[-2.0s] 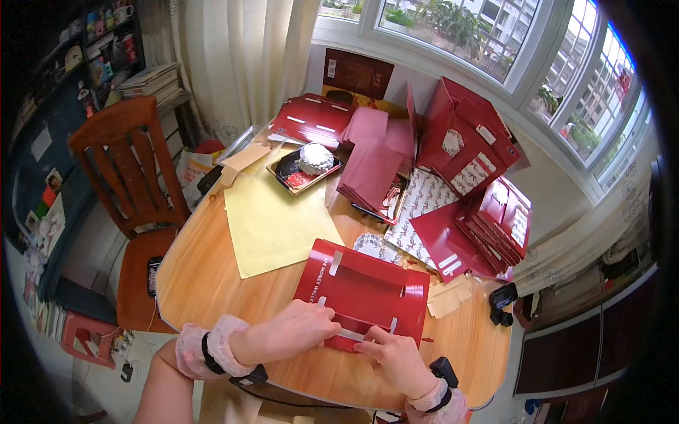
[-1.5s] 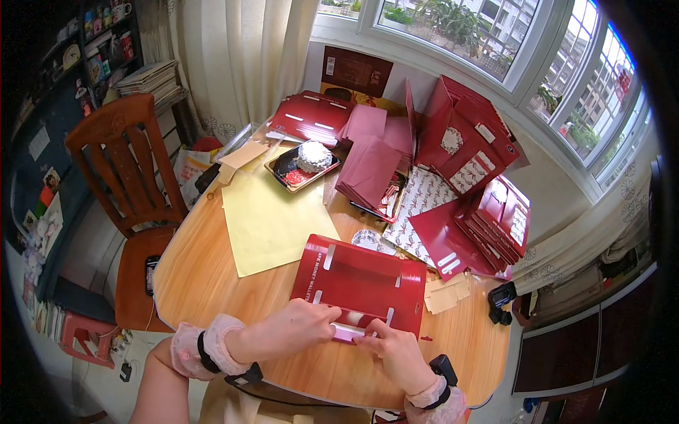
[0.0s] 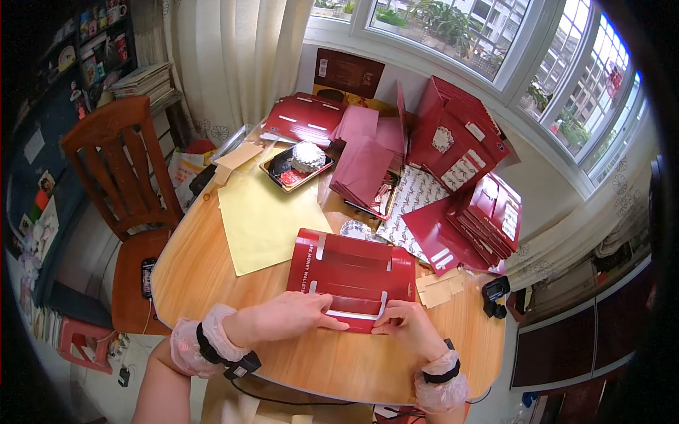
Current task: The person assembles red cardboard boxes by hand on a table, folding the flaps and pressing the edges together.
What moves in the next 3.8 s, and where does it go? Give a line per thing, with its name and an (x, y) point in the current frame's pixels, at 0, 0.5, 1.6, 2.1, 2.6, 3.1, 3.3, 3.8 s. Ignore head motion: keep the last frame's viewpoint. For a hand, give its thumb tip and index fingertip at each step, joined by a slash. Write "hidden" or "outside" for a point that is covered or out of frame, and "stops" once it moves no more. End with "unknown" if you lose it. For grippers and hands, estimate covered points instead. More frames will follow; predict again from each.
red cardboard money wallet box: (351, 281) (354, 282) (362, 285) (362, 286) (350, 288) (366, 263) (375, 270) (382, 258)
left hand: (315, 320)/(344, 323) (318, 319)/(330, 306) (311, 319)/(322, 313) (310, 321)/(321, 315) (295, 228)/(279, 221) (309, 234)/(297, 190) (319, 262)/(321, 223) (331, 284)/(329, 270)
right hand: (375, 328)/(378, 323) (365, 343)/(336, 319) (399, 351)/(382, 327) (433, 322)/(434, 304) (406, 299)/(422, 263) (405, 315)/(438, 265) (434, 299)/(468, 258) (434, 278)/(446, 265)

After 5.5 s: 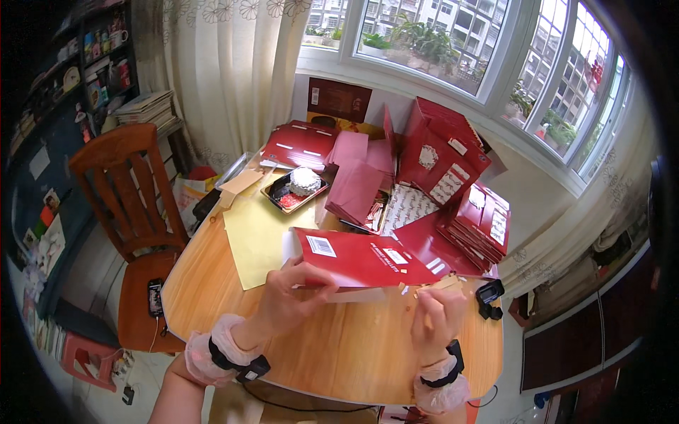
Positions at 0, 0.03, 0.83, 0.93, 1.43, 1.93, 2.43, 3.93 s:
red cardboard money wallet box: (361, 263) (359, 262) (338, 249) (337, 244) (370, 270) (363, 303) (382, 302) (347, 360)
left hand: (331, 287)/(329, 280) (332, 289)/(330, 281) (319, 281)/(320, 276) (322, 282)/(324, 276) (338, 292)/(337, 286) (345, 301)/(347, 279) (371, 292)/(389, 265) (345, 323)/(348, 311)
right hand: (417, 295)/(422, 284) (411, 297)/(414, 286) (435, 286)/(437, 269) (436, 287)/(436, 268) (395, 307)/(390, 302) (394, 309)/(398, 286) (403, 298)/(407, 267) (356, 323)/(360, 313)

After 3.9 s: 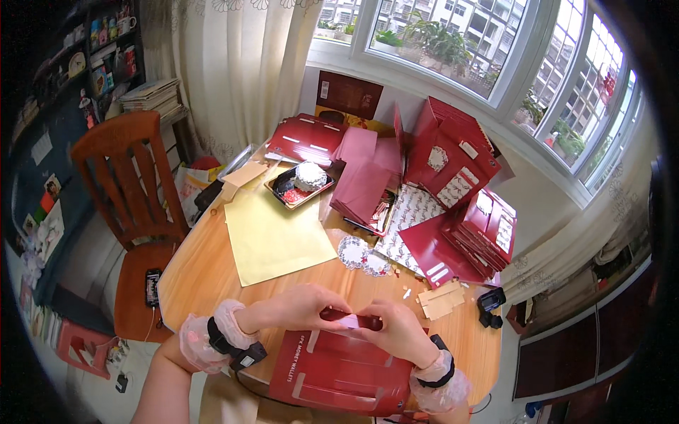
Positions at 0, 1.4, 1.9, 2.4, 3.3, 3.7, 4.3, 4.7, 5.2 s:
red cardboard money wallet box: (345, 363) (345, 368) (338, 362) (341, 362) (334, 353) (331, 355) stops
left hand: (345, 326)/(348, 313) (343, 318)/(338, 306) (338, 317)/(340, 308) (338, 316)/(336, 308) (332, 312)/(328, 298) (336, 318)/(332, 302) (340, 321)/(339, 312) (337, 318)/(339, 308) (334, 317)/(335, 305)
right hand: (356, 326)/(361, 316) (346, 317)/(354, 315) (348, 319)/(355, 308) (349, 320)/(361, 313) (367, 313)/(371, 308) (356, 315)/(367, 312) (354, 319)/(361, 312) (360, 322)/(363, 313) (363, 317)/(367, 313)

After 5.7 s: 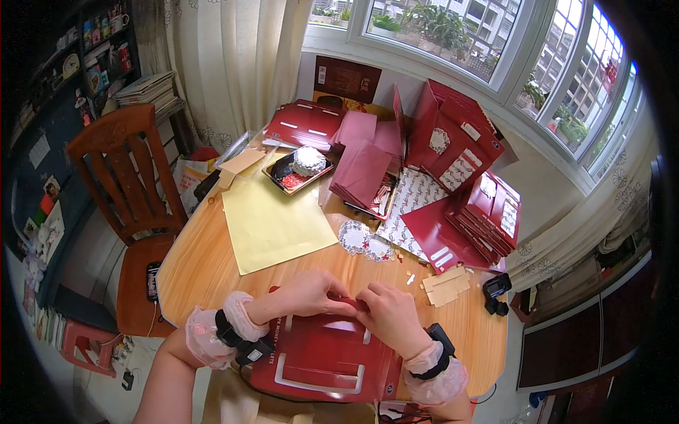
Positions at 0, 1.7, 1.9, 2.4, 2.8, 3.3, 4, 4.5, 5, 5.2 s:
red cardboard money wallet box: (325, 348) (346, 344) (356, 339) (360, 335) (357, 330) (375, 256) (352, 266) (358, 289) (359, 296) (361, 297)
left hand: (353, 311)/(346, 301) (337, 294)/(333, 294) (335, 288)/(332, 286) (324, 278)/(322, 278) (322, 268)/(321, 269) (291, 202)/(296, 201) (305, 212)/(298, 203) (318, 230)/(316, 219) (321, 233)/(322, 226) (323, 233)/(323, 228)
right hand: (359, 309)/(365, 301) (375, 296)/(378, 295) (383, 291)/(385, 289) (391, 289)/(392, 288) (396, 284)/(396, 287) (433, 248)/(425, 253) (407, 278)/(401, 278) (412, 255)/(423, 242) (420, 256)/(428, 258) (421, 255)/(426, 254)

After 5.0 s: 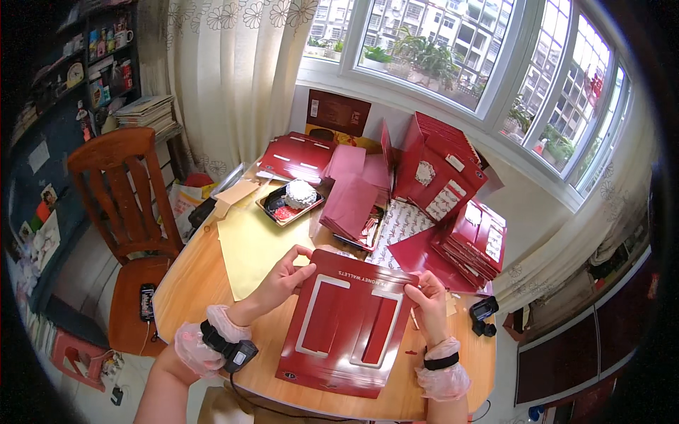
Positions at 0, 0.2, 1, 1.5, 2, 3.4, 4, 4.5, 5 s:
red cardboard money wallet box: (348, 322) (350, 323) (347, 329) (353, 328) (346, 338) (345, 343) (340, 339) (335, 337) (332, 331)
left hand: (312, 262)/(313, 256) (314, 263)/(314, 258) (319, 267)/(324, 267) (320, 268)/(324, 267) (322, 276)/(326, 275) (330, 286)/(331, 271) (322, 275)/(324, 268) (324, 279)/(327, 273) (318, 271)/(320, 265)
right hand: (406, 284)/(414, 285) (407, 282)/(412, 282) (408, 279)/(415, 272) (516, 257)/(516, 256) (351, 279)/(355, 262) (339, 297)/(344, 277) (348, 292)/(354, 274) (351, 300)/(357, 273) (365, 291)/(371, 267)

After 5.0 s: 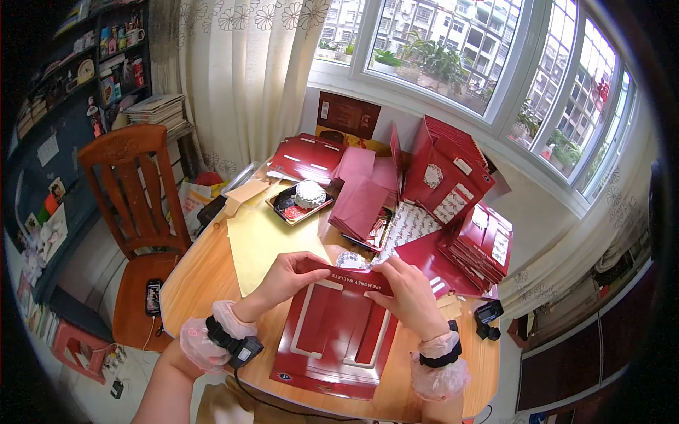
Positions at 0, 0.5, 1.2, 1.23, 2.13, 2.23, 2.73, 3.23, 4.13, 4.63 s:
red cardboard money wallet box: (337, 330) (344, 331) (339, 331) (339, 331) (339, 329) (342, 326) (343, 324) (340, 325) (344, 330) (352, 336)
right hand: (371, 290)/(379, 267) (375, 292)/(376, 272) (373, 291)/(384, 278) (373, 291)/(383, 279) (389, 282)/(392, 273) (389, 276)/(394, 270) (396, 269)/(399, 267) (391, 272)/(391, 265) (393, 271)/(393, 273) (395, 270)/(395, 274)

